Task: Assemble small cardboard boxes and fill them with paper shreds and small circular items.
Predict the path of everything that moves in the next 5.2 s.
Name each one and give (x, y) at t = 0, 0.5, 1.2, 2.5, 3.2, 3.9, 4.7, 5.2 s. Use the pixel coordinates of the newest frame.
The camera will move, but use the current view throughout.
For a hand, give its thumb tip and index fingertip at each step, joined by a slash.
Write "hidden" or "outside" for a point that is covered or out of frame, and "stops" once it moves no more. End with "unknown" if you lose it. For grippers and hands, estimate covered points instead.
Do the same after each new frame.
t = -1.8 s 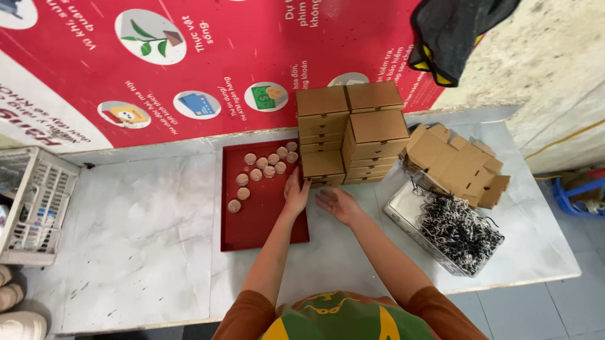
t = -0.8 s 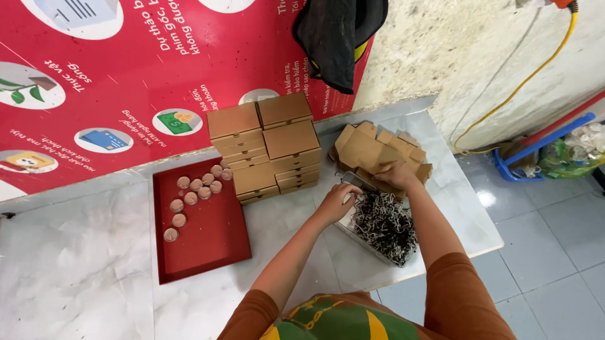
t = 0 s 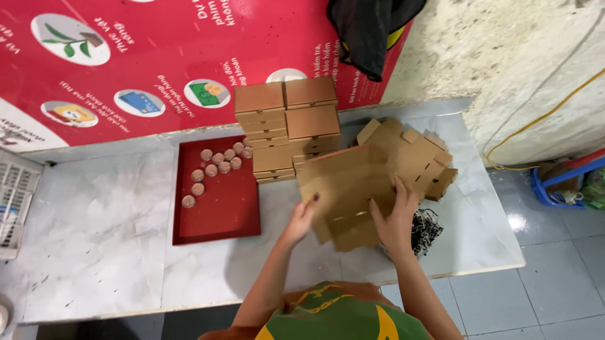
brown cardboard folding box: (348, 194) (298, 220) (293, 221) (291, 208) (296, 205) stops
clump of black and white paper shreds: hidden hidden hidden hidden (396, 210) (386, 201) (275, 198) (281, 214)
left hand: (316, 201)/(320, 204) (276, 228)/(273, 208) (284, 246)/(275, 211) (279, 241)/(275, 238) (339, 225)/(342, 209) (388, 201)/(387, 194) (267, 201)/(269, 194) (270, 216)/(271, 207)
right hand: (373, 200)/(394, 178) (320, 230)/(327, 207) (309, 242)/(310, 207) (306, 239)/(306, 231) (391, 208)/(397, 200) (377, 215)/(398, 191) (389, 225)/(392, 202) (291, 239)/(292, 215)

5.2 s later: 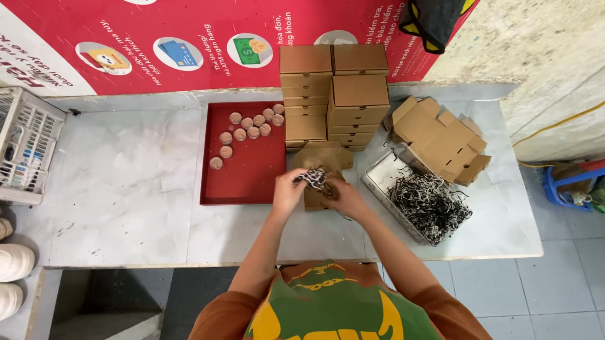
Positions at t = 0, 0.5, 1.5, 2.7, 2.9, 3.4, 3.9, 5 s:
clump of black and white paper shreds: (315, 179) (322, 190) (323, 196) stops
small clear plastic bag: hidden hidden hidden hidden hidden hidden (403, 180) (344, 174)
left hand: (305, 180)/(308, 171) (315, 192)/(320, 177) (308, 193)/(310, 184) (329, 197)/(330, 187) (332, 201)/(333, 193) (393, 185)/(395, 176) (395, 188)/(397, 181) (334, 172)/(331, 165)
right hand: (323, 205)/(324, 182) (331, 196)/(328, 168) (341, 187)/(335, 181) (387, 155)/(393, 149) (398, 163)/(397, 159) (416, 185)/(422, 183) (403, 177)/(411, 179) (345, 179)/(350, 173)

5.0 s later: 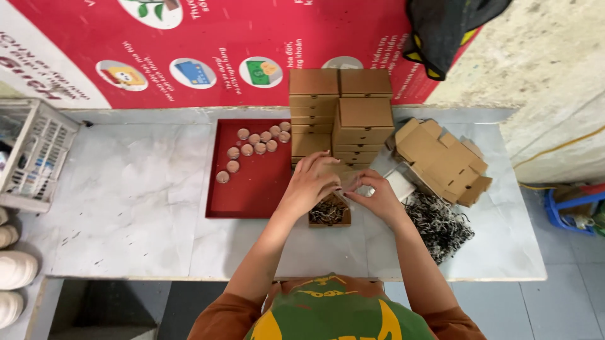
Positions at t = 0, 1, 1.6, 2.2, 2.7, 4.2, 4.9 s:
small clear plastic bag: (348, 191) (265, 200) (235, 198) (245, 188) (266, 197) (314, 187) (328, 195)
round pink tealight candle: (271, 145) (271, 145) (268, 147) (277, 161) (291, 164) (321, 193) (328, 198)
left hand: (338, 189)/(335, 182) (255, 199)/(254, 198) (226, 206)/(228, 200) (239, 196)/(237, 193) (258, 205)/(257, 200) (300, 186)/(298, 184) (310, 192)/(309, 191)
right hand: (349, 196)/(354, 190) (279, 211)/(280, 212) (262, 157)/(267, 136) (272, 168)/(274, 156) (287, 167)/(293, 158) (330, 203)/(324, 198) (347, 197)/(347, 193)

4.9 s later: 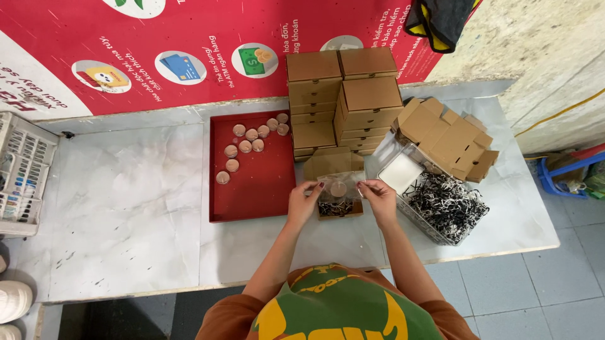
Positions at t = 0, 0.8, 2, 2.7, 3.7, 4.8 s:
brown cardboard folding box: (337, 184) (337, 184) (309, 170) (320, 181) (317, 182) (315, 179)
clump of black and white paper shreds: (336, 207) (336, 207) (311, 191) hidden (312, 194) (313, 184)
small clear plastic bag: (340, 186) (337, 202) (312, 192) hidden (309, 194) (312, 185)
round pink tealight candle: (338, 189) (337, 203) (312, 194) hidden hidden hidden
left hand: (322, 185)/(320, 183) (334, 216)/(316, 186) (315, 215)/(288, 175) (310, 207)/(272, 167) (319, 210)/(269, 168) (305, 196)/(283, 166)
right hand: (360, 186)/(359, 182) (356, 204)/(360, 189) (328, 192)/(335, 161) (350, 171)/(356, 149) (347, 174)/(344, 167) (355, 180)/(344, 165)

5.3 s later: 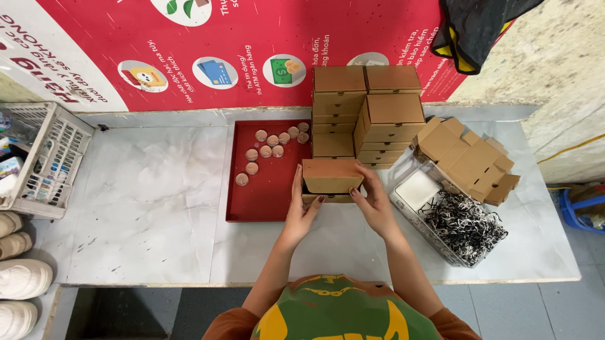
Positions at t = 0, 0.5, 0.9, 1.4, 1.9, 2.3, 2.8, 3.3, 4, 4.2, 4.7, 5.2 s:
brown cardboard folding box: (331, 180) (330, 181) (329, 181) (327, 173) (332, 139) stops
brown cardboard folding box: (465, 160) (465, 160) (465, 160) (465, 160) (465, 160) (465, 160) (465, 160) (459, 152) (465, 135) (428, 164) (348, 195) (349, 199)
left hand: (322, 196)/(299, 165) (310, 189)/(302, 169) (306, 189)/(304, 173) (308, 182)/(301, 167) (320, 143)/(308, 130) (319, 140)/(300, 127) (381, 178)/(383, 167) (442, 179)/(445, 176) (433, 169)/(434, 170) (389, 187)/(391, 184) (327, 204)/(322, 184) (339, 226)/(336, 190)
right hand: (353, 192)/(357, 166) (356, 188)/(353, 175) (360, 186)/(352, 180) (345, 188)/(349, 170) (349, 151)/(340, 158) (348, 158)/(342, 155) (453, 157)/(457, 152) (451, 173)/(451, 168) (468, 177)/(469, 162) (465, 184)/(492, 165) (371, 210)/(376, 186) (373, 233)/(368, 189)

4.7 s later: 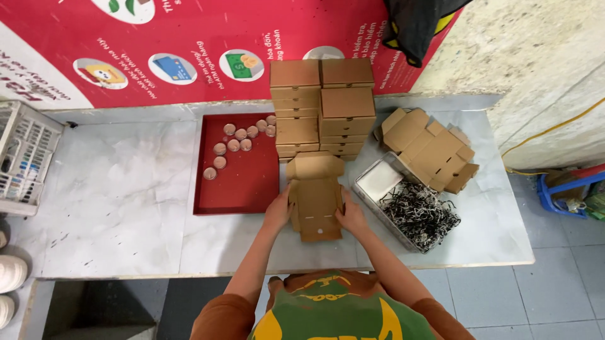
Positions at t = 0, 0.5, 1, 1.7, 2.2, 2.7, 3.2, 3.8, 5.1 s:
clump of black and white paper shreds: hidden hidden hidden hidden hidden hidden hidden (409, 192) (316, 187)
left hand: (293, 205)/(288, 185) (303, 227)/(300, 191) (297, 249)/(299, 191) (310, 247)/(304, 195) (310, 226)/(307, 210) (315, 227)/(311, 216) (375, 204)/(382, 193) (402, 190)/(400, 187) (310, 181)/(309, 176)
right hand: (337, 210)/(342, 187) (334, 234)/(332, 190) (332, 223)/(335, 190) (339, 215)/(340, 192) (335, 227)/(333, 211) (341, 227)/(342, 204) (407, 204)/(409, 197) (408, 202)/(415, 191) (391, 189)/(394, 176)

